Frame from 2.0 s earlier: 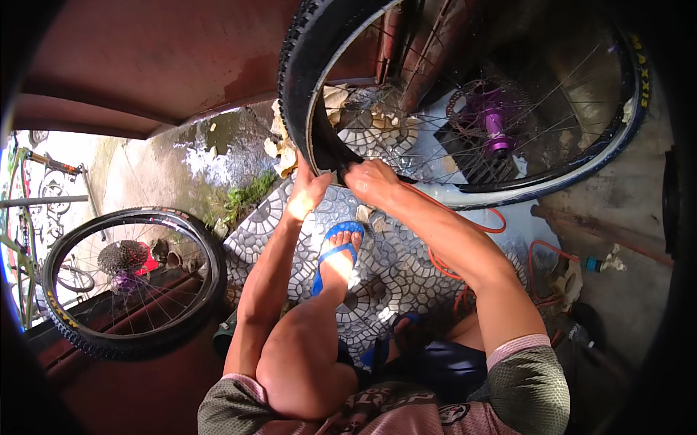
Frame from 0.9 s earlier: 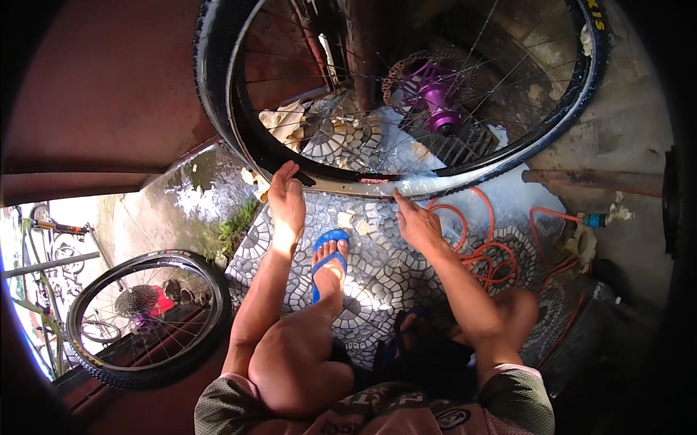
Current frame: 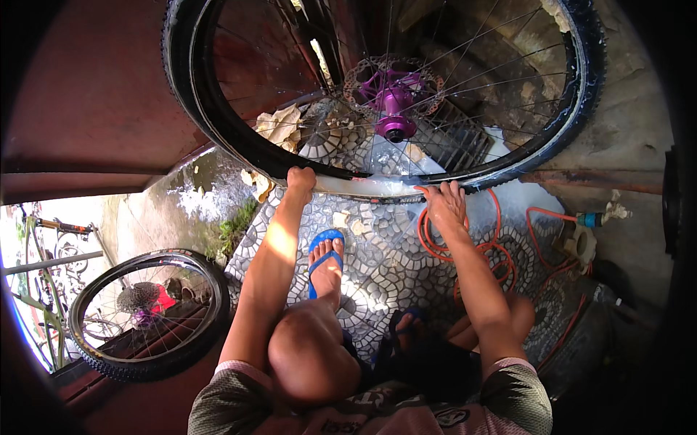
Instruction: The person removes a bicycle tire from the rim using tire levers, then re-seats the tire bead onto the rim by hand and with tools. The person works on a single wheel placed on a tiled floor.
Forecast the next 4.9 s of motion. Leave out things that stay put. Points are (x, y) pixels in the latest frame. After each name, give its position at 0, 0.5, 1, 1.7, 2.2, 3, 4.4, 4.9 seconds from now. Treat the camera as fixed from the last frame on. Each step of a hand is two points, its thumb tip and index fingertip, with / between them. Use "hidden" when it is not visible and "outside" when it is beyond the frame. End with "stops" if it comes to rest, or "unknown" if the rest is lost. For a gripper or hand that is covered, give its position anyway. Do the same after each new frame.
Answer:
bicycle wheel with purple hub, disc rotor and Maxxis tire: (392, 89) (392, 95) (382, 97) (386, 93) (397, 94) (393, 94) (459, 101) (475, 84)
left hand: (308, 174)/(309, 174) (308, 173)/(301, 169) (308, 170)/(305, 171) (320, 173)/(313, 172) (398, 211)/(392, 198) (393, 220)/(398, 201) outside unknown
right hand: (427, 193)/(432, 192) (428, 194)/(430, 190) (428, 198)/(431, 195) (427, 202)/(429, 197) (428, 204)/(430, 199) (411, 211)/(410, 193) (489, 178)/(484, 173) (376, 159)/(378, 148)

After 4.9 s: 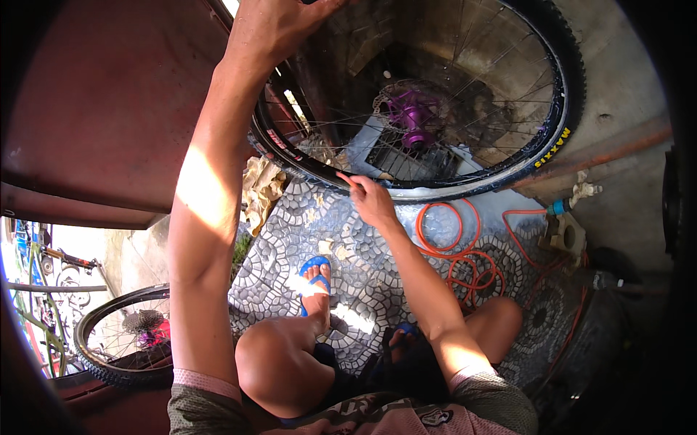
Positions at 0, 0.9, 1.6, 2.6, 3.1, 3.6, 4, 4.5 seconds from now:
bicycle wheel with purple hub, disc rotor and Maxxis tire: (412, 109) (437, 107) (393, 102) (435, 107) (438, 109) (450, 106) (405, 100) (409, 99)
orange water hose: (463, 254) (424, 241) (337, 283) (499, 285) (473, 262) (475, 262) (500, 269) (497, 267)
left hand: outside (285, 132)/(290, 131) (255, 53)/(256, 57) (546, 34)/outside (532, 27)/outside (533, 144)/(535, 130) (520, 168)/(502, 174) (515, 138)/(513, 147)
right hand: (352, 187)/(353, 178) (316, 179)/(316, 167) (282, 14)/outside (606, 51)/(597, 39) (573, 171)/(572, 167) (539, 203)/(540, 199) (534, 234)/(535, 226) (537, 234)/(538, 226)

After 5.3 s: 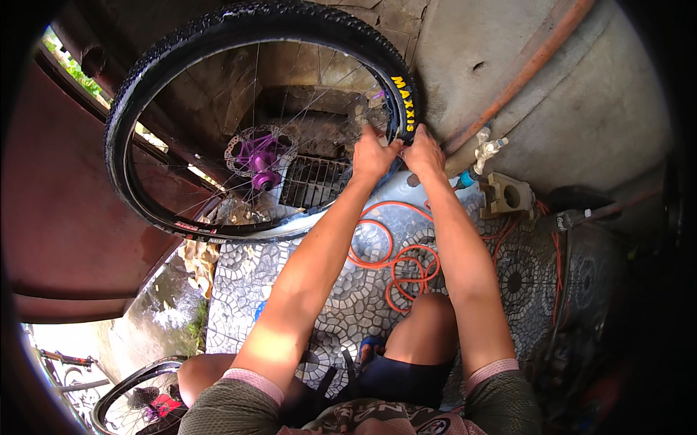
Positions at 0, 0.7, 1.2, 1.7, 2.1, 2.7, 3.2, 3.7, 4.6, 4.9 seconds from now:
bicycle wheel with purple hub, disc rotor and Maxxis tire: (259, 144) (272, 149) (278, 151) (280, 152) (275, 157) (284, 158) (298, 154) stops
small beige piece of dried sealant: (380, 136) (404, 151) (387, 215) (248, 250) hidden hidden hidden hidden hidden hidden
left hand: (398, 140)/(377, 136) (392, 170)/(397, 161) (382, 209)/(372, 209) (250, 268)/(255, 261) (348, 231)/(361, 209) (408, 204)/(415, 195) (383, 217)/(390, 210) (381, 215)/(392, 209) (355, 226)/(358, 221) (352, 221)/(358, 218)
right hand: (397, 145)/(421, 130) (415, 139)/(434, 140) (426, 139)/(438, 140) (430, 152)/(437, 149) (431, 171)/(435, 168) (439, 178)/(447, 179) (445, 174)/(453, 177) (439, 173)/(452, 180) (440, 170)/(447, 172) (399, 196)/(418, 194)

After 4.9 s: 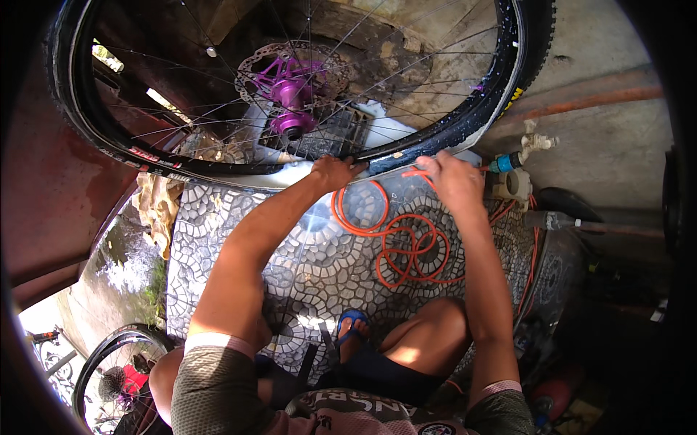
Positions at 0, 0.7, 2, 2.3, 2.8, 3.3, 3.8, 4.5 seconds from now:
left hand: (347, 175)/(354, 172) (327, 179)/(330, 176) (349, 177)/(353, 174) (347, 178)/(354, 171) (351, 183)/(353, 175) (344, 185)/(348, 175) (347, 187)/(353, 183) (328, 180)/(334, 176)
right hand: (423, 162)/(440, 163) (399, 181)/(386, 164) (396, 191)/(385, 173) (396, 191)/(384, 175) stops

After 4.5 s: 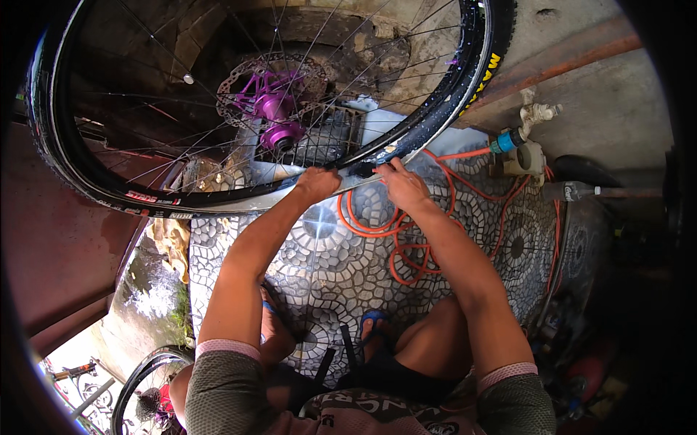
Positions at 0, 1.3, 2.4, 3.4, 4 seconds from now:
bicycle wheel with purple hub, disc rotor and Maxxis tire: (271, 98) (269, 98) (271, 100) (287, 95) (304, 87)
long beige strip of dried sealant: hidden hidden (244, 209) (166, 245) hidden
left hand: (330, 184)/(336, 179) (302, 202)/(301, 202) (229, 216)/(233, 208) (161, 257)/(162, 253) (113, 225)/(115, 222)
right hand: (394, 182)/(381, 173) (393, 184)/(379, 174) (384, 184)/(373, 176) (380, 179)/(367, 170) (370, 180)/(358, 173)

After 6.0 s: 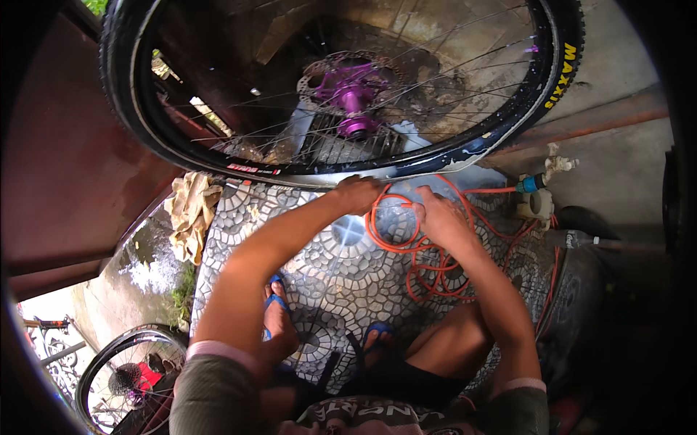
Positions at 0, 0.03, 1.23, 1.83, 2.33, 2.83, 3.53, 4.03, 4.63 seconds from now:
bicycle wheel with purple hub, disc rotor and Maxxis tire: (348, 89) (338, 82) (334, 86) (328, 86) (324, 86) (320, 86) (319, 87) (320, 95) (319, 94)
left hand: (370, 205)/(376, 191) (377, 200)/(384, 185) (363, 179)/(372, 177) (369, 185)/(376, 183) (371, 182)/(370, 181) (363, 183)/(364, 184) (352, 194)/(351, 193) (343, 197)/(345, 197) (341, 205)/(349, 205)
right hand: (423, 203)/(424, 195) (425, 203)/(424, 192) (407, 205)/(400, 185) (407, 205)/(399, 185) (409, 206)/(399, 187) (407, 201)/(397, 186) (404, 201)/(393, 188) (408, 211)/(398, 199) (405, 212)/(398, 202)

